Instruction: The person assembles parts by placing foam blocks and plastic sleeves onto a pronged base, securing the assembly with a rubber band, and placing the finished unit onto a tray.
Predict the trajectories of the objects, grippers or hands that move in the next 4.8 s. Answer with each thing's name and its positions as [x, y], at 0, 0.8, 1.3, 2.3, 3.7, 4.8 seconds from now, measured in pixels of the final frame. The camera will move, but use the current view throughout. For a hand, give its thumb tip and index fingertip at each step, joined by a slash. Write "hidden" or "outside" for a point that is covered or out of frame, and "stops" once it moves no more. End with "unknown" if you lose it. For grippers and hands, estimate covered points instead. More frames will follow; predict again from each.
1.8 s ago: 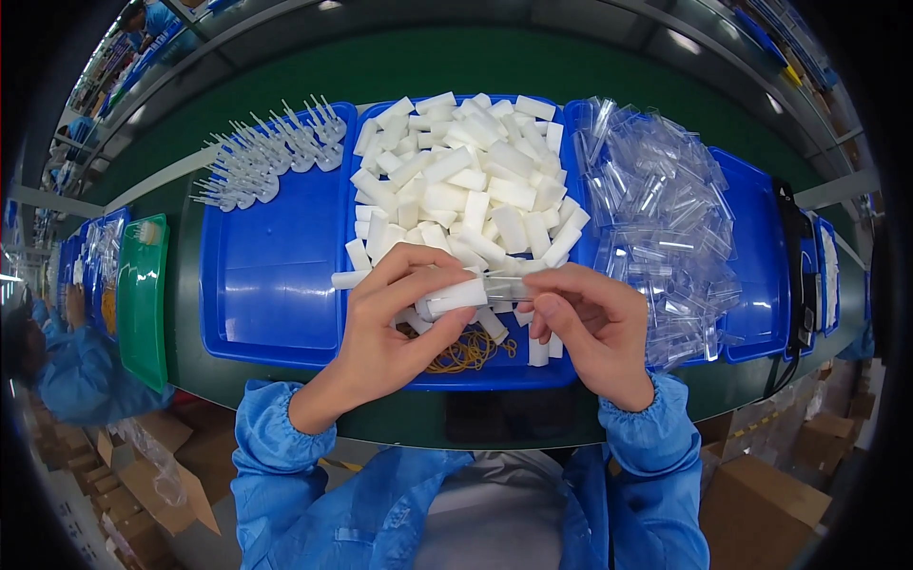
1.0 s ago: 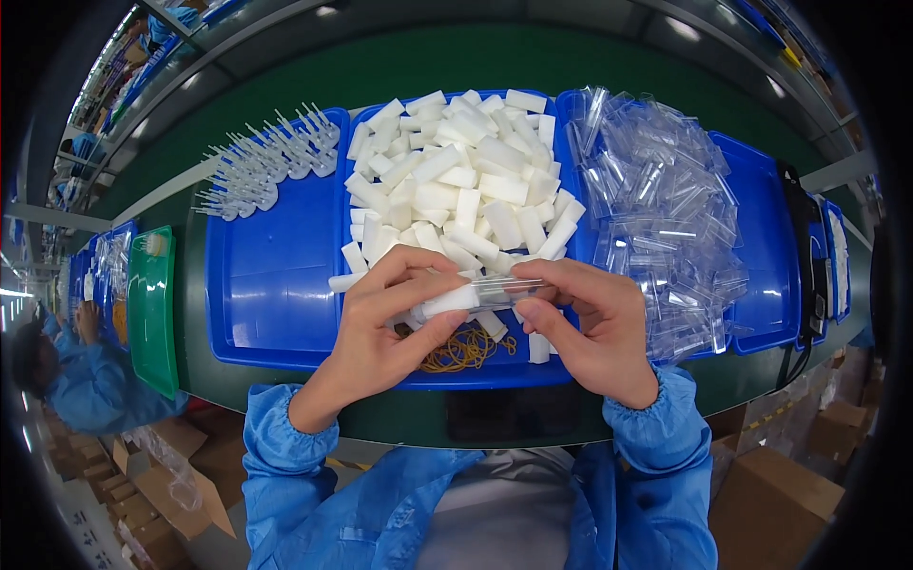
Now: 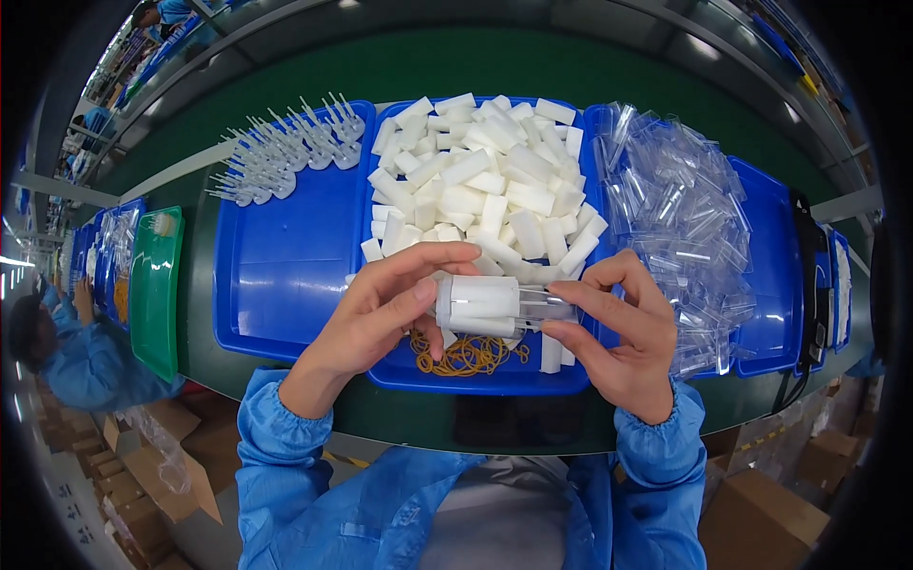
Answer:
pronged base with white foam blocks: [482, 305] [497, 330] [487, 315] [464, 308] [473, 305] [471, 304]
clear plastic sleeve: [522, 301] [502, 325] [489, 311] hidden hidden hidden
clear plastic sleeve: hidden hidden hidden [585, 301] [538, 303] [528, 304]
left hand: [432, 281]/[471, 252] [465, 339]/[501, 285] [443, 307]/[482, 282] [467, 313]/[477, 280] [487, 330]/[489, 286] [482, 331]/[494, 292]
right hand: [550, 332]/[557, 290] [521, 361]/[518, 323] [580, 321]/[590, 274] [594, 309]/[610, 291] [549, 323]/[545, 294] [541, 323]/[535, 295]

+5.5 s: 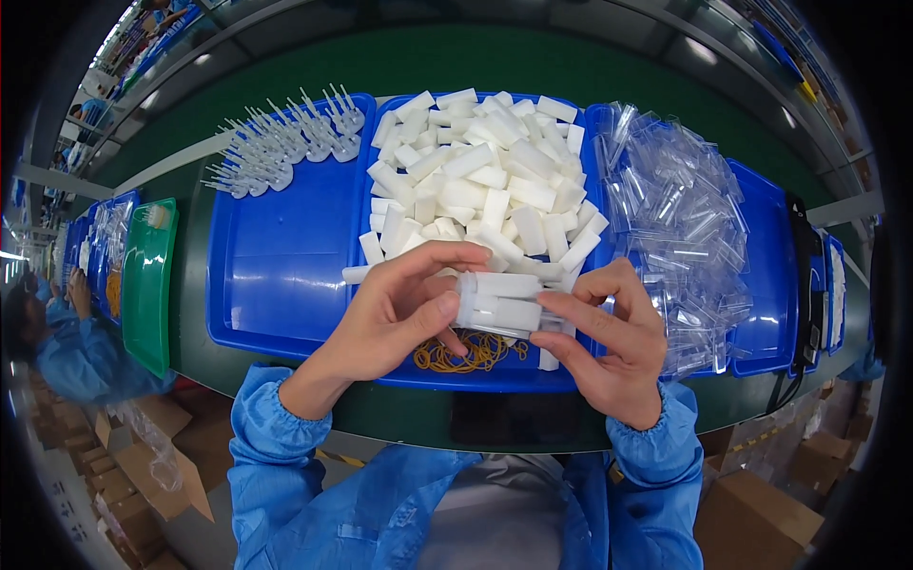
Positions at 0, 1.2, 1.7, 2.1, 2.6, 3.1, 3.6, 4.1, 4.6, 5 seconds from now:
pronged base with white foam blocks: [498, 305] [469, 297] [472, 298] [464, 291] [472, 299] [471, 307] [472, 307] [466, 301] stops
clear plastic sleeve: [502, 308] [474, 296] hidden hidden hidden hidden hidden hidden hidden hidden
clear plastic sleeve: hidden [668, 248] [567, 311] [536, 291] [537, 301] [537, 306] [531, 303] [524, 300] [523, 309] [515, 301]
left hand: [459, 299]/[484, 254] [468, 303]/[478, 269] [471, 319]/[484, 274] [465, 317]/[476, 270] [478, 323]/[488, 280] [482, 331]/[492, 292] [489, 325]/[495, 290] [483, 324]/[493, 285] [480, 328]/[493, 291] [476, 322]/[490, 273]
right hand: [537, 343]/[543, 298] [675, 266]/[686, 244] [576, 315]/[588, 304] [565, 304]/[566, 282] [549, 314]/[552, 297] [542, 319]/[546, 302] [542, 311]/[546, 297] [536, 318]/[537, 292] [535, 332]/[537, 291] [529, 332]/[532, 292]

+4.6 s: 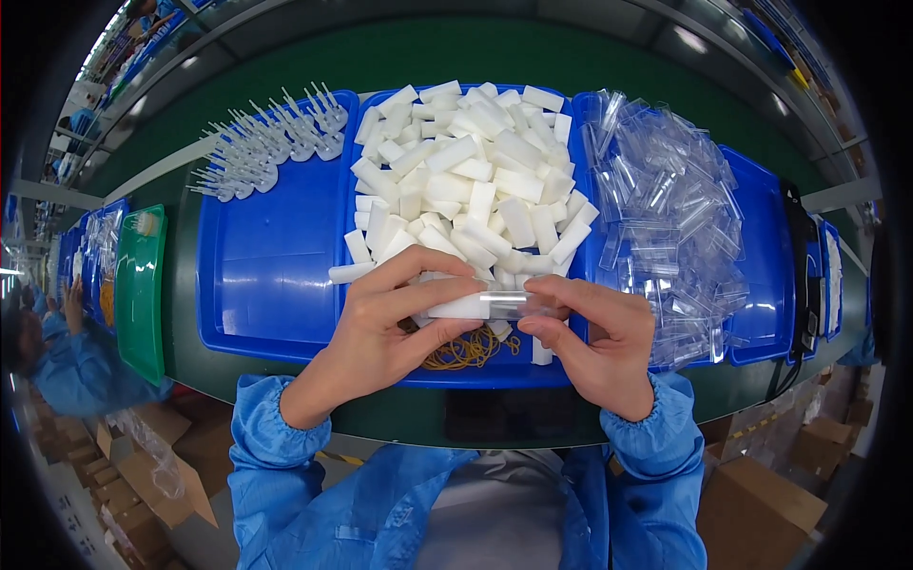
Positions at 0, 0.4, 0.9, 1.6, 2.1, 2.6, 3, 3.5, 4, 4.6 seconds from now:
pronged base with white foam blocks: [454, 302] [455, 297] [476, 288] [493, 304] [446, 270] [442, 273] [458, 282] [452, 282] [482, 330] [503, 289]
clear plastic sleeve: [514, 304] [505, 296] [507, 291] [499, 304] [450, 265] hidden hidden hidden hidden hidden
yellow rubber band: hidden hidden hidden hidden [497, 343] [563, 289] [568, 263] [569, 263] [481, 328] [492, 403]
left hand: [470, 325]/[482, 286] [465, 319]/[478, 268] [433, 278]/[466, 247] [457, 300]/[490, 271] [438, 270]/[437, 239] [433, 270]/[430, 243] [444, 278]/[455, 251] [446, 286]/[455, 252] [464, 339]/[480, 287] [481, 278]/[492, 249]
right hand: [526, 328]/[527, 285] [520, 327]/[522, 286] [532, 326]/[538, 278] [510, 342]/[515, 299] [516, 362]/[497, 347] [575, 303]/[578, 298] [581, 276]/[574, 281] [548, 305]/[540, 250] [477, 365]/[510, 291] [465, 446]/[437, 433]

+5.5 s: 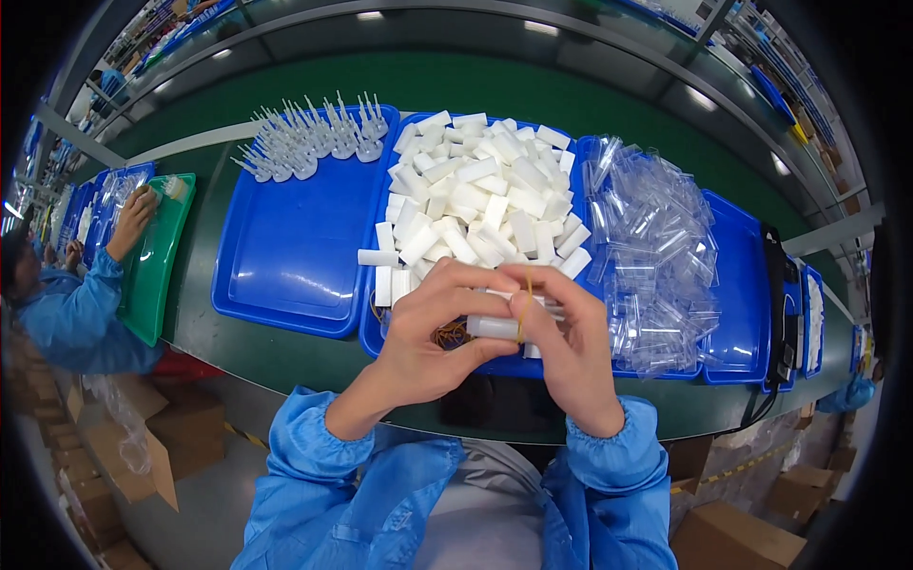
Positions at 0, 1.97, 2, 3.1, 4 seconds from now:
pronged base with white foam blocks: [506, 315] [489, 311] [489, 310] [492, 316] [486, 323]
yellow rubber band: [525, 305] [492, 314] [492, 312] [499, 318] [479, 316]
left hand: [508, 347]/[508, 305] [459, 284]/[504, 285] [464, 285]/[501, 281] [488, 298]/[500, 281] [500, 320]/[498, 297]
right hand: [523, 297]/[518, 265] [489, 358]/[512, 272] [487, 358]/[511, 271] [490, 352]/[506, 280] [483, 367]/[497, 289]

